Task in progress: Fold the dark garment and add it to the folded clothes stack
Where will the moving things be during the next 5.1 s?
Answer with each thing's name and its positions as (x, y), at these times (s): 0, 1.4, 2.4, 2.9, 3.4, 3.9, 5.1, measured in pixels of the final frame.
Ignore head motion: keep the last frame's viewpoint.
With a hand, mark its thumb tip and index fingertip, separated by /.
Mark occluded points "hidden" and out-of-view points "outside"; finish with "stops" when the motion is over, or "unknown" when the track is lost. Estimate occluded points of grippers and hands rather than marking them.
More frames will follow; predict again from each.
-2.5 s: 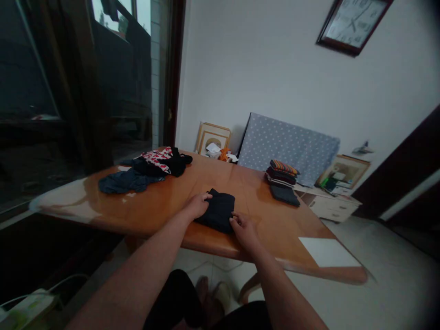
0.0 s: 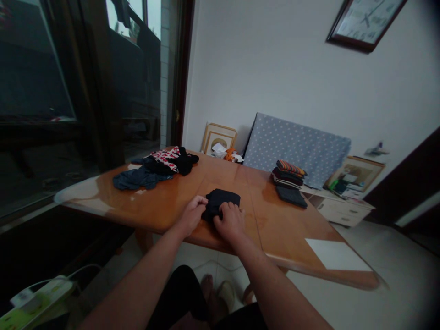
left hand: (205, 207)/(208, 205) (208, 199)/(210, 199) (227, 208)/(225, 201) (229, 213)/(225, 202) (230, 218)/(225, 202) (215, 209)/(211, 199) (230, 216)/(225, 202)
right hand: (219, 216)/(222, 213) (247, 225)/(243, 222) (233, 222)/(236, 216) (236, 223)/(237, 221) (244, 228)/(242, 225) (237, 234)/(232, 222) (238, 234)/(232, 221)

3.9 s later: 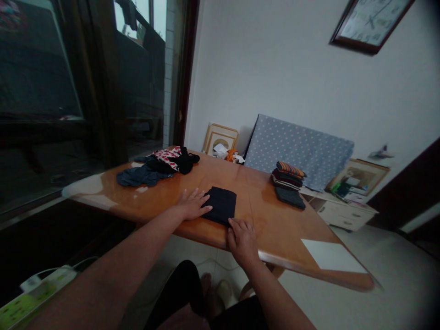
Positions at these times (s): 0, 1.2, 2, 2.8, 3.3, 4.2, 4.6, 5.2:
left hand: (212, 207)/(210, 197) (227, 214)/(223, 201) (198, 191)/(201, 190) (201, 193)/(202, 194) (210, 193)/(211, 193) (209, 191)/(208, 189) (209, 190)/(209, 188) (211, 198)/(217, 194)
right hand: (232, 231)/(229, 220) (233, 232)/(228, 219) (219, 193)/(218, 196) (216, 193)/(217, 196) (218, 192)/(220, 194) stops

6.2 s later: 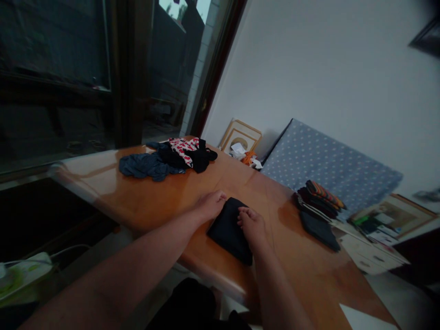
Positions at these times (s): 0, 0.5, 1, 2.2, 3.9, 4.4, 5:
dark navy garment: (230, 231) (226, 227) (230, 225) (243, 224) (238, 225) (237, 225) (242, 224)
left hand: (225, 200)/(226, 201) (235, 201)/(232, 200) (230, 202)/(232, 199) (245, 236)/(247, 221) (232, 223)/(229, 211) (232, 224)/(231, 217) (241, 216)/(241, 214)
right hand: (242, 213)/(239, 209) (236, 216)/(233, 208) (225, 218)/(225, 207) (253, 251)/(251, 235) (251, 222)/(257, 223) unknown

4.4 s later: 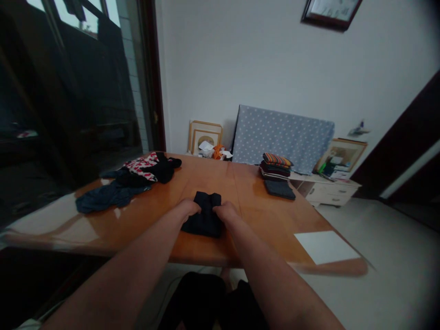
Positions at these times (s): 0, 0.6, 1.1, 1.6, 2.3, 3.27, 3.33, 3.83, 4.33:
dark navy garment: (206, 214) (208, 211) (245, 199) (280, 181) (280, 185) (282, 186) (282, 185) (280, 187) (279, 187)
left hand: (201, 215)/(199, 210) (203, 206)/(203, 204) (241, 193)/(242, 189) (274, 179)/(270, 173) (277, 181)/(275, 176) (278, 181)/(278, 176) (279, 180)/(278, 175) (276, 182)/(275, 178) (277, 183)/(274, 179)

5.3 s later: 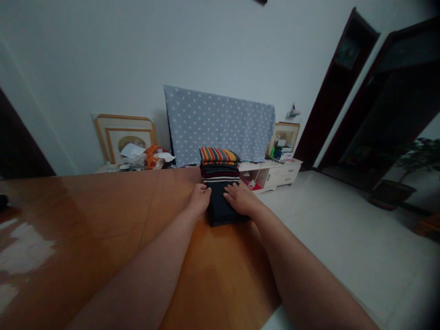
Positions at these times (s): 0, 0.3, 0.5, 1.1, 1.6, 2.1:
left hand: (210, 190)/(207, 188) (207, 192)/(207, 193) (214, 202)/(213, 201) (213, 187)/(216, 184) (224, 202)/(225, 194) (235, 202)/(232, 192)

